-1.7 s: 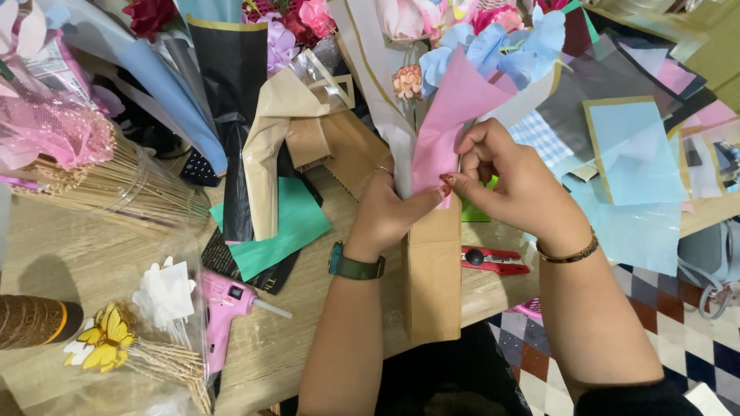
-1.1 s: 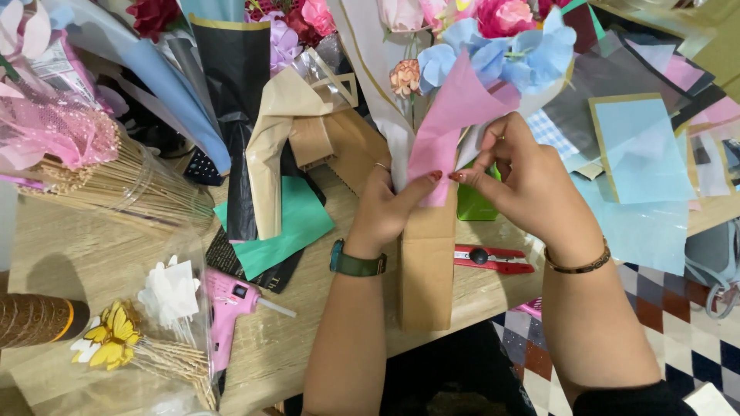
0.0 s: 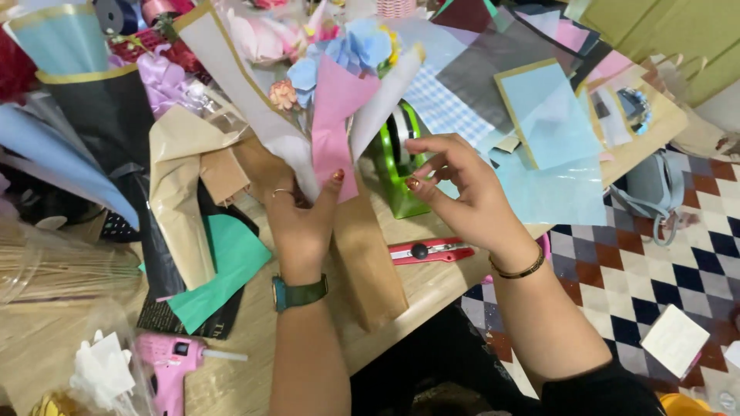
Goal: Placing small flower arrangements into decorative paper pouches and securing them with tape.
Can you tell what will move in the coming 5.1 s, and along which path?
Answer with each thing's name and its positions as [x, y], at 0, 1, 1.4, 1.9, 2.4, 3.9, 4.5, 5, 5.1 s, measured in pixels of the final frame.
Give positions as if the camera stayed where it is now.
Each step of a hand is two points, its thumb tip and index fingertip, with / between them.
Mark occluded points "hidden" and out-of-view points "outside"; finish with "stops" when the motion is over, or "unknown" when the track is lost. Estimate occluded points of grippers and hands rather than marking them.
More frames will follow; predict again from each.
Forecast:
pink wrapping sheet with gold stripe and frosted border: hidden hidden hidden hidden hidden outside [569, 115] [361, 165] [347, 179]
light blue sheet with gold border: [547, 113] [547, 113] [547, 113] [547, 113] [514, 118] [491, 182] stops
pale blue translucent sheet: hidden [510, 85] [506, 74] [451, 40] [402, 159] stops
blue gingham sheet with white back: [445, 106] [455, 36] [460, 13] [461, 69] stops
left hand: [342, 176]/[304, 174] [449, 138]/[449, 145] [458, 153]/[448, 131] [431, 132]/[411, 91] [508, 117]/[506, 106] [559, 45]/[550, 53] [494, 150]/[502, 127] [332, 191]/[350, 182] [349, 217]/[326, 174]
right hand: [412, 184]/[409, 144] [486, 119]/[520, 87] [528, 90]/[518, 85] [476, 148]/[457, 144] [502, 158]/[507, 134] [666, 60]/[676, 58] [574, 112]/[593, 74] [407, 179]/[423, 129] [395, 187]/[414, 135]

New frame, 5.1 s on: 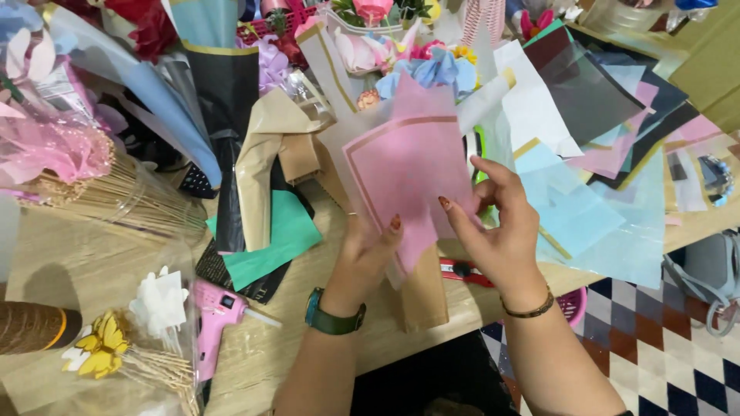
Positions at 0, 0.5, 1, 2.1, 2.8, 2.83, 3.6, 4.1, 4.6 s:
pink wrapping sheet with gold stripe and frosted border: [407, 185] [368, 215] [397, 217] [408, 171] [425, 165] [425, 165] [411, 161] [433, 157] [426, 156]
left hand: [402, 220]/[389, 176] [380, 236]/[351, 189] [406, 263]/[361, 202] [377, 230]/[366, 253] [410, 230]/[389, 208] [410, 231]/[388, 208] [403, 231]/[372, 199] [403, 235]/[379, 220] [417, 232]/[403, 219]
right hand: [449, 203]/[480, 158] [388, 249]/[385, 208] [444, 200]/[478, 158] [414, 216]/[422, 190] [433, 221]/[453, 187] [436, 220]/[455, 187] [432, 221]/[461, 206] [426, 223]/[439, 202] [416, 224]/[436, 212]

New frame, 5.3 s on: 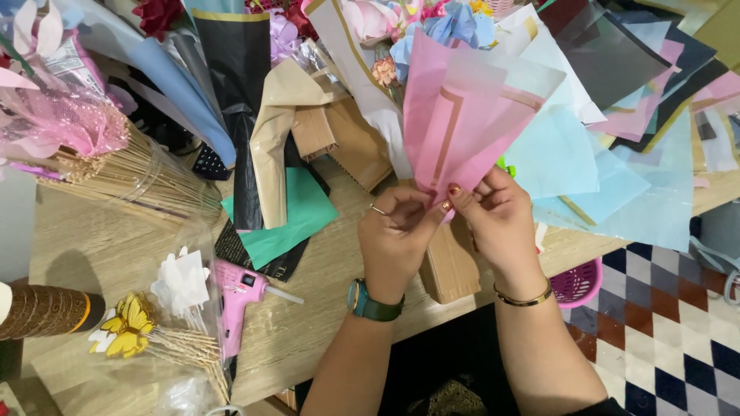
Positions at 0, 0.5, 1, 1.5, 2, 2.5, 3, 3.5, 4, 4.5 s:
pink wrapping sheet with gold stripe and frosted border: [474, 121] [472, 125] [458, 121] [449, 116] [445, 116] [441, 115] [472, 118] [495, 121] [494, 118] [403, 168]
left hand: [448, 202]/[428, 196] [446, 206]/[423, 200] [442, 200]/[413, 199] [435, 196]/[406, 182] [435, 197]/[406, 164] [424, 192]/[419, 183] [445, 208]/[426, 183] [435, 202]/[423, 191] [449, 206]/[443, 193] [401, 195]/[387, 163]
right hand: [452, 185]/[461, 166] [469, 172]/[491, 145] [456, 182]/[474, 155] [440, 195]/[463, 161] [458, 184]/[494, 151] [447, 187]/[480, 159] [450, 191]/[473, 166] [444, 191]/[450, 186] [449, 187]/[450, 177] [439, 235]/[434, 191]

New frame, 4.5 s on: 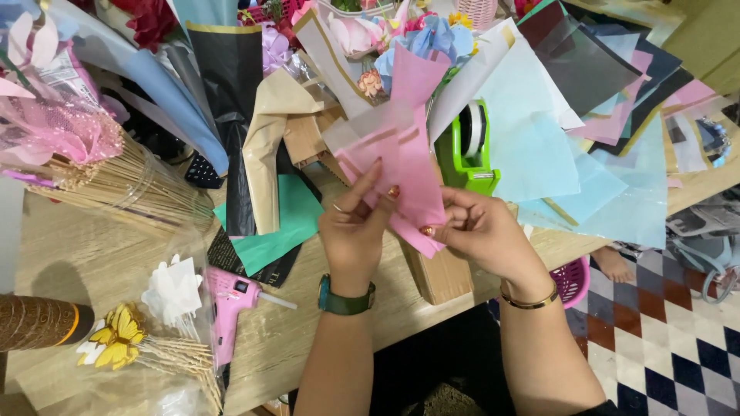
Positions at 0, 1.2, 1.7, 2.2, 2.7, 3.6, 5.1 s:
flower bouquet with cardboard base: [414, 116] [414, 116] [414, 116] [407, 145] [408, 142] [402, 157] [402, 168]
pink wrapping sheet with gold stripe and frosted border: [393, 173] [402, 168] [529, 106] [495, 89] [457, 83] [415, 125] [450, 136]
left hand: [392, 200]/[377, 169] [426, 172]/[402, 155] [379, 156]/[357, 163] [423, 162]/[383, 159] [429, 166]/[380, 158] [430, 173]/[385, 159] [438, 215]/[417, 179]
right hand: [429, 238]/[423, 196] [426, 249]/[419, 212] [501, 188]/[518, 157] [473, 168]/[490, 142] [440, 170]/[436, 150] [431, 195]/[431, 172] [491, 79]/[484, 100]

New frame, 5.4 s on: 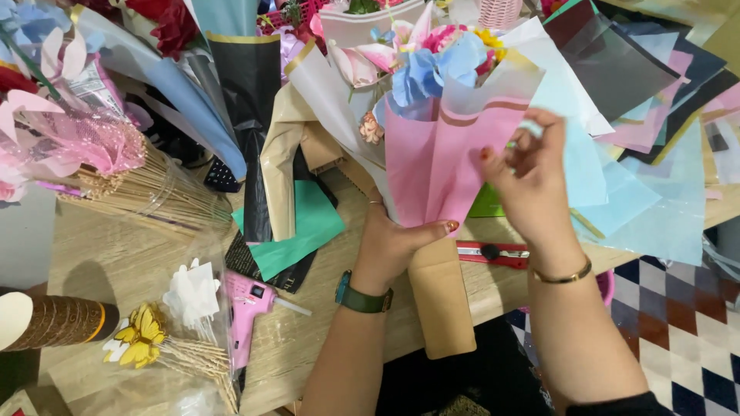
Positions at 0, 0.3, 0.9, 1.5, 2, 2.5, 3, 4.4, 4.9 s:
flower bouquet with cardboard base: [416, 179] [419, 179] [422, 183] [431, 181] [438, 183] [440, 134] [437, 155] [438, 162] [440, 160]
pink wrapping sheet with gold stripe and frosted border: [472, 144] [471, 148] [465, 161] [490, 154] [484, 144] [454, 95] [456, 114] [453, 115] [459, 116]
left hand: [463, 225]/[421, 181] [472, 233]/[422, 187] [468, 234]/[425, 181] [462, 228]/[447, 203] [473, 232]/[457, 200] [476, 173]/[427, 153] [479, 180]/[431, 173] [458, 192]/[451, 170] [459, 192]/[454, 178]
right hand: [485, 151]/[512, 119] [444, 187]/[447, 176] [490, 171]/[490, 177] [527, 113]/[549, 83] [471, 182]/[454, 155] [521, 179]/[512, 168] [504, 178]/[497, 184] [489, 204]/[462, 175] [475, 189]/[474, 142]

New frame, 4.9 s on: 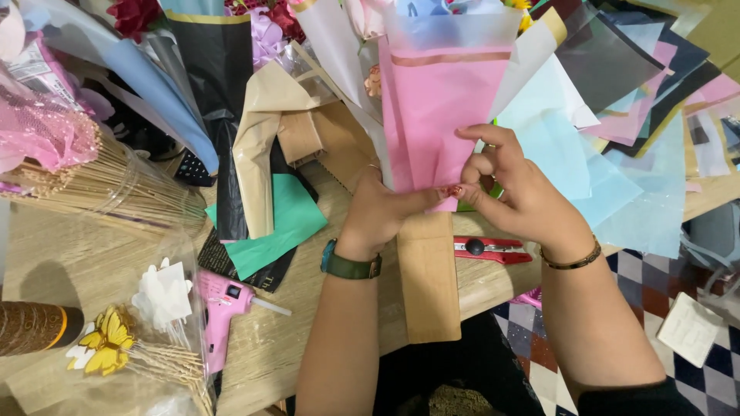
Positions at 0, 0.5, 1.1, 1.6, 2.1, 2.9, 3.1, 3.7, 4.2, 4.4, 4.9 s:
flower bouquet with cardboard base: [425, 156] [426, 159] [423, 161] [430, 166] [436, 163] [435, 163] [445, 157] [466, 156] [416, 161] [410, 158] [404, 162]
pink wrapping sheet with gold stripe and frosted border: [445, 110] [458, 110] [452, 110] [460, 129] [487, 126] [474, 123] [493, 108] [515, 102] [449, 115] [445, 112] [439, 114]
left hand: [445, 190]/[440, 175] [449, 194]/[440, 178] [457, 199]/[439, 170] [440, 202]/[437, 176] [455, 210]/[449, 180] [472, 216]/[429, 174] [475, 205]/[432, 158] [485, 188]/[463, 179] [435, 189]/[410, 171] [428, 188]/[400, 173] [429, 189]/[403, 179]
right hand: [461, 187]/[460, 138] [462, 185]/[457, 135] [468, 195]/[487, 138] [450, 205]/[471, 159] [456, 183]/[483, 131] [434, 187]/[468, 137] [456, 179]/[489, 140] [501, 150]/[491, 137] [485, 163]/[487, 165] [497, 153]/[497, 162] [489, 210]/[489, 217]

